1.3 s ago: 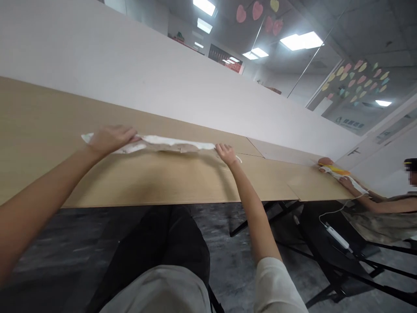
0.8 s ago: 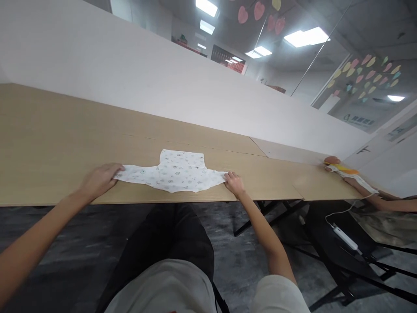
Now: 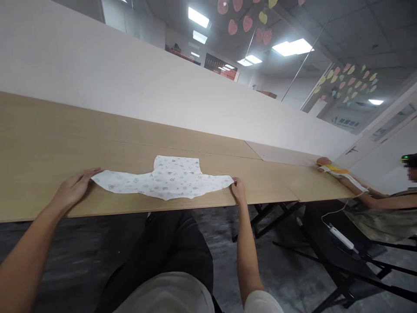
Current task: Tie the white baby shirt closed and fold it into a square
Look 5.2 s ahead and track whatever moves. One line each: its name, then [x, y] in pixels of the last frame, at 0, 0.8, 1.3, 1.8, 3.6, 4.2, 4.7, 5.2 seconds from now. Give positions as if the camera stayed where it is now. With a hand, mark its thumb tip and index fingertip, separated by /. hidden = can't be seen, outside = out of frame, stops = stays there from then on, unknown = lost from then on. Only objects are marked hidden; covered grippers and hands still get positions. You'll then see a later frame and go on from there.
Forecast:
left hand: [93, 171]/[101, 171] [104, 176]/[101, 174] [103, 175]/[102, 174] [102, 176]/[101, 174] [190, 178]/[192, 176] [167, 183]/[171, 179] [147, 194]/[153, 189] [154, 190]/[157, 190]
right hand: [234, 183]/[231, 179] [234, 181]/[231, 181] [234, 182]/[232, 180] [202, 166]/[197, 164] [191, 170]/[190, 170] [193, 181]/[188, 179] [212, 190]/[202, 185] [207, 190]/[202, 188]

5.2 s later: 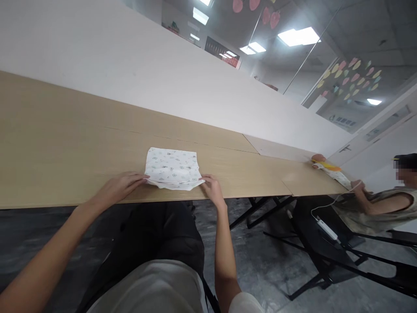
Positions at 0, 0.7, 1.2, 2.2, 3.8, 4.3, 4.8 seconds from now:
white patterned baby shirt: [172, 169] [169, 171] [169, 171] [169, 170] [168, 178] [169, 172] [172, 171]
left hand: [146, 181]/[149, 181] [150, 157]/[150, 159] [151, 159]/[149, 160] [149, 160]/[150, 159] [129, 159]/[121, 154] [115, 146]/[107, 146] [106, 147]/[102, 146]
right hand: [202, 183]/[197, 181] [196, 164]/[195, 163] [196, 164]/[194, 164] [196, 163]/[193, 164] [199, 157]/[204, 160] [220, 162]/[219, 161] [226, 165]/[223, 161]

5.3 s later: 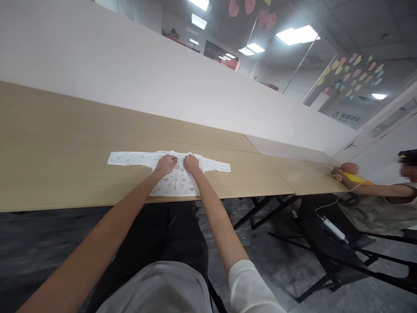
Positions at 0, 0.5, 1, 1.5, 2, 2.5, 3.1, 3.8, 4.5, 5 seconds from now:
left hand: [176, 160]/[178, 159] [177, 158]/[177, 160] [176, 159]/[176, 160] [179, 161]/[179, 162] [177, 165]/[178, 166] [177, 165]/[178, 166] [177, 166]/[180, 167] [176, 166]/[179, 167] [177, 175]/[177, 176] [179, 173]/[178, 177]
right hand: [188, 160]/[186, 160] [182, 158]/[179, 158] [182, 159]/[179, 159] [181, 158]/[180, 157] [182, 164]/[178, 162] [183, 164]/[180, 163] [179, 165]/[179, 162] [186, 166]/[184, 159] [182, 176]/[179, 171] [179, 171]/[181, 165]

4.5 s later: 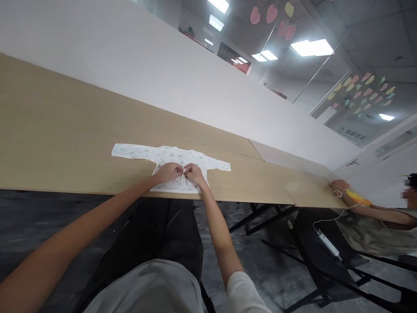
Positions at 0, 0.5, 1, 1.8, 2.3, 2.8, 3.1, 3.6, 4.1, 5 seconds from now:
left hand: [181, 173]/[182, 174] [184, 172]/[182, 175] [178, 168]/[182, 170] [180, 157]/[181, 155] [179, 157]/[183, 155] [182, 157]/[183, 156] [182, 156]/[184, 155] [182, 155]/[184, 155] [183, 155]/[184, 156] [180, 156]/[180, 157]
right hand: [186, 175]/[183, 169] [184, 169]/[186, 164] [185, 170]/[186, 166] [183, 157]/[184, 158] [181, 156]/[184, 158] [189, 157]/[186, 156] [189, 158]/[185, 155] [189, 157]/[187, 153] [187, 158]/[186, 152] [186, 159]/[185, 155]

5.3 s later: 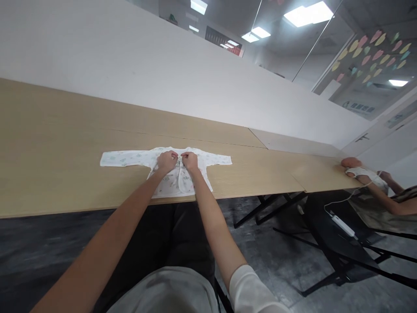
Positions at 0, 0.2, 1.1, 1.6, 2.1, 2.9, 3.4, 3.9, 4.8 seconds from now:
left hand: [175, 157]/[177, 156] [176, 159]/[178, 157] [177, 164]/[180, 164] [181, 164]/[181, 163] [180, 162]/[181, 163] [181, 162]/[181, 162] [176, 162]/[177, 160] [178, 165]/[179, 163] [181, 173]/[182, 173]
right hand: [185, 158]/[180, 157] [185, 158]/[180, 157] [182, 162]/[180, 165] [183, 163]/[181, 165] [185, 164]/[181, 160] [183, 164]/[180, 159] [185, 164]/[181, 162] [185, 164]/[179, 164] [184, 172]/[181, 164]

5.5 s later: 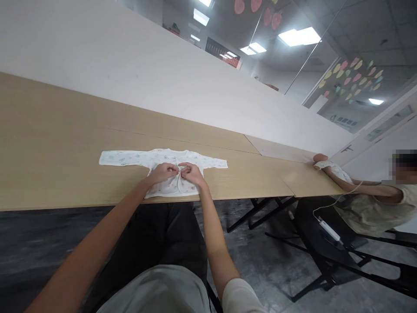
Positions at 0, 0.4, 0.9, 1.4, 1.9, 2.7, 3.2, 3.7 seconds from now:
white patterned baby shirt: [177, 175] [176, 174] [177, 174] [176, 174] [176, 175] [175, 174] [177, 141] [176, 171]
left hand: [178, 172]/[179, 174] [178, 173]/[179, 174] [179, 173]/[179, 174] [177, 174]/[177, 176] [180, 169]/[181, 167] [150, 156]/[143, 154] [147, 117]/[130, 117] [122, 174]/[120, 174]
right hand: [182, 175]/[177, 166] [181, 175]/[177, 167] [182, 176]/[178, 167] [182, 176]/[178, 169] [180, 174]/[179, 174] [201, 159]/[202, 158] [212, 133]/[215, 134] [217, 174]/[215, 175]

